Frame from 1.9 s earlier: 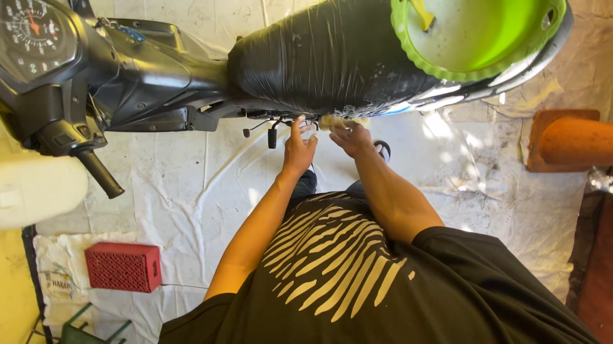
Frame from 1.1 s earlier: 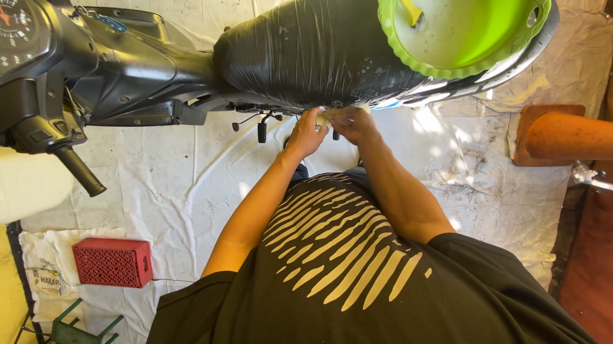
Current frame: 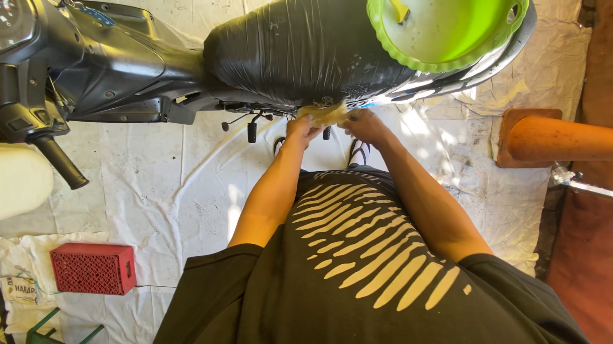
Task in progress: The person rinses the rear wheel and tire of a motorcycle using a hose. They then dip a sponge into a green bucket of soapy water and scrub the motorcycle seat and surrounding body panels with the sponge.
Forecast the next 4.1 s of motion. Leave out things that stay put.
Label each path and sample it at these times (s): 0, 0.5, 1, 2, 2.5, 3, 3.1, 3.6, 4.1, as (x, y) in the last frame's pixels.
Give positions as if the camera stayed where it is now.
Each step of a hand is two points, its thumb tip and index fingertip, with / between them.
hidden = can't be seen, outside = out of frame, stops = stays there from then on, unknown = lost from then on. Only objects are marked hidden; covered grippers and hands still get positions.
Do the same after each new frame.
yellow soapy sponge: (324, 115) (342, 110) (341, 111) (351, 125) (338, 124) (340, 120) (320, 111) (306, 116) (328, 117)
left hand: (309, 113)/(306, 120) (328, 100)/(325, 109) (324, 101)/(322, 108) (299, 113)/(303, 107) (288, 120)/(293, 114) (283, 124)/(288, 118) (283, 124)/(288, 118) (279, 134)/(282, 128) (276, 141)/(278, 135)
right hand: (342, 125)/(343, 121) (353, 113)/(351, 81) (353, 114)/(350, 83) (353, 110)/(356, 115) (341, 110)/(345, 116) (340, 129)/(349, 117) (332, 113)/(333, 109) (322, 114)/(320, 116) (344, 112)/(347, 114)

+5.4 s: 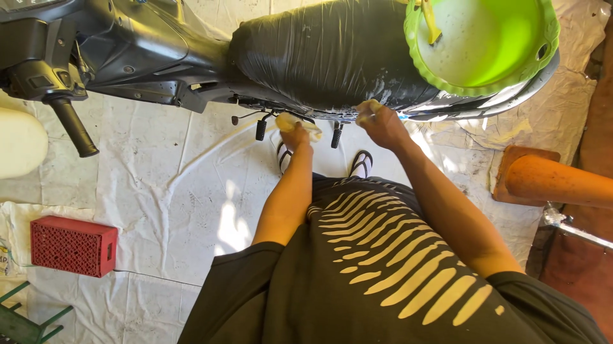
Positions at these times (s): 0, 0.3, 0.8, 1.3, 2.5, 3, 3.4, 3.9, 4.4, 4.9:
yellow soapy sponge: (297, 125) (360, 123) (365, 125) (420, 120) (378, 128) (349, 126) (344, 123) (300, 117) (415, 122) (396, 118)
left hand: (301, 120)/(292, 125) (351, 107)/(345, 116) (352, 113)/(344, 113) (352, 113)/(359, 106) (319, 127)/(316, 115) (321, 127)/(320, 115) (293, 142)/(296, 133) (270, 144)/(274, 134) (309, 137)/(314, 130) (356, 124)/(362, 118)
right hand: (360, 123)/(358, 110) (381, 124)/(379, 113) (375, 137)/(379, 118) (412, 115)/(413, 129) (385, 128)/(388, 134) (360, 131)/(361, 128) (349, 127)/(350, 125) (305, 115)/(307, 118) (421, 121)/(425, 121) (396, 121)/(391, 122)

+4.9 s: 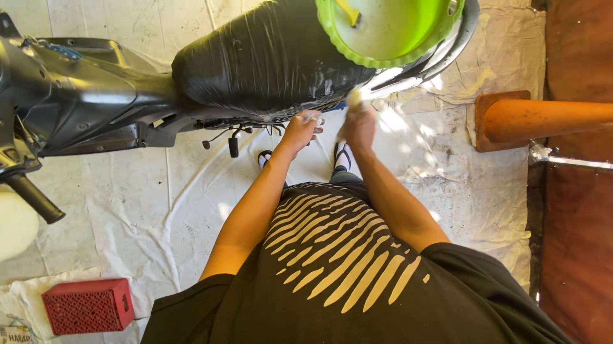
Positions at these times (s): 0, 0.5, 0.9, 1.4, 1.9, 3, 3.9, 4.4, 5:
yellow soapy sponge: (356, 103) (395, 88) (383, 117) (346, 118) (367, 92) (303, 107) (306, 120) (349, 105) (362, 101)
left hand: (315, 120)/(320, 113) (315, 112)/(320, 105) (314, 112)/(318, 104) (310, 110)/(314, 102) (308, 112)/(310, 106) (280, 122)/(282, 115) (297, 117)/(292, 113) (331, 95)/(327, 103) (341, 91)/(332, 94)
right hand: (356, 107)/(353, 109) (388, 91)/(409, 90) (389, 112)/(387, 103) (345, 108)/(356, 111) (362, 99)/(368, 98) (321, 105)/(319, 102) (359, 107)/(357, 98) (392, 107)/(391, 102) (395, 112)/(394, 107)

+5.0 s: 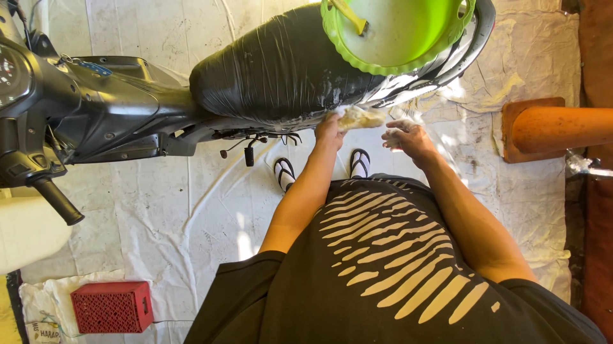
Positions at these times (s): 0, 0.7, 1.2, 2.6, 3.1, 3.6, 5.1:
yellow soapy sponge: (359, 118) (353, 120) (334, 139) (345, 131) (313, 138) (284, 134) (316, 139)
left hand: (337, 109)/(330, 112) (322, 115)/(326, 116) (281, 132)/(284, 129) (304, 141)/(312, 130) (279, 151)/(283, 140) (267, 160)/(269, 150) (299, 135)/(292, 135)
right hand: (388, 130)/(388, 125) (355, 138)/(359, 137) (335, 121)/(337, 125) (359, 129)/(360, 130) (326, 133)/(326, 134) (296, 129)/(301, 131) (342, 136)/(339, 129)

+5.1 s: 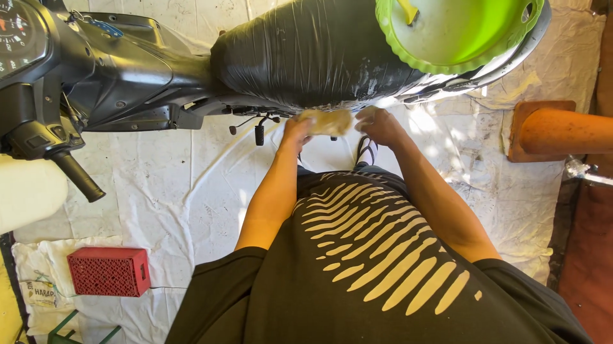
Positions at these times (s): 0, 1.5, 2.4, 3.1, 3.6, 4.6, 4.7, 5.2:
yellow soapy sponge: (328, 122) (337, 113) (346, 116) (322, 113) (326, 122) (331, 138) (326, 150) (283, 125)
left hand: (311, 116)/(303, 116) (308, 104)/(310, 111) (324, 99)/(321, 104) (311, 97)/(306, 103) (361, 92)/(351, 101) (259, 111)/(263, 112) (253, 119)/(256, 118) (234, 141)/(235, 136)
right hand: (361, 124)/(358, 115) (365, 107)/(352, 77) (365, 111)/(352, 76) (365, 112)/(351, 76) (365, 117)/(354, 84) (329, 137)/(338, 141) (321, 144)/(330, 148) (284, 121)/(286, 121)

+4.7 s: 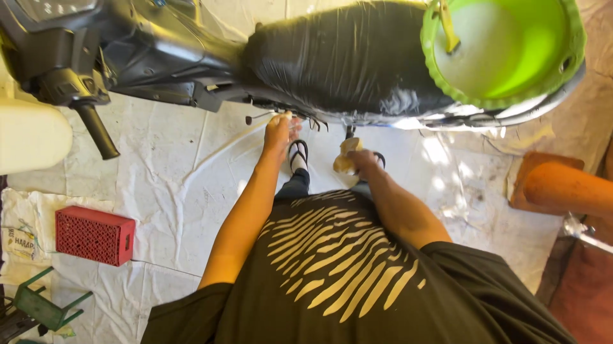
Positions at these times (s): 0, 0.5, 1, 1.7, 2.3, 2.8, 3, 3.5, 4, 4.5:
yellow soapy sponge: (348, 156) (310, 123) (318, 119) (412, 125) (372, 146) (369, 139) (380, 132) (380, 126) (385, 125) (392, 132)
left hand: (287, 112)/(289, 112) (264, 131)/(265, 125) (282, 132)/(283, 123) (341, 123)/(342, 116) (370, 131)/(372, 118) (338, 128)/(338, 117) (330, 127)/(331, 114) (341, 117)/(344, 107) (358, 138)/(361, 129) (354, 145)/(345, 136)
right hand: (344, 150)/(352, 155) (312, 119)/(313, 119) (328, 120)/(324, 120) (414, 127)/(412, 124) (391, 137)/(383, 132) (376, 122)/(376, 127) (389, 122)/(392, 124) (385, 120)/(388, 123) (390, 120)/(390, 123) (398, 124)/(397, 132)

